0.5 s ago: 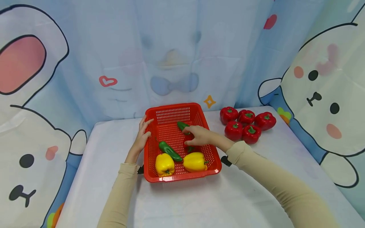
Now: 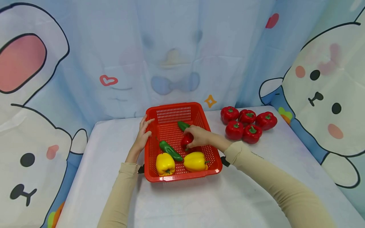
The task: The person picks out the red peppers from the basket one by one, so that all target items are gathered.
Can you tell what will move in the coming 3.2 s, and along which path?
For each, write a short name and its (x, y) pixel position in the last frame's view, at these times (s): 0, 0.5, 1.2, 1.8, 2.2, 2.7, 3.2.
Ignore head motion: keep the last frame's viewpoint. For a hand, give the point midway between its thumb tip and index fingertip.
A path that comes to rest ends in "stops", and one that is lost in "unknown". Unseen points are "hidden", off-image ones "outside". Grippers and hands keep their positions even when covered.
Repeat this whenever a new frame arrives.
red bell pepper: (188, 141) (187, 140) (204, 123) (250, 119) (267, 122) (275, 132) (273, 137)
right hand: (195, 140) (195, 139) (215, 117) (262, 112) (281, 117) (287, 126) (287, 131)

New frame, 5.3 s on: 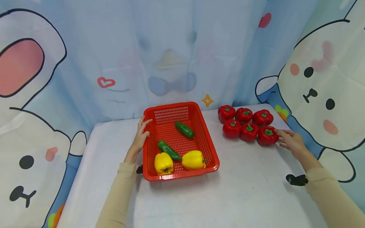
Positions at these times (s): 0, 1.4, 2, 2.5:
right hand: (287, 130) (282, 124) (274, 119) unknown

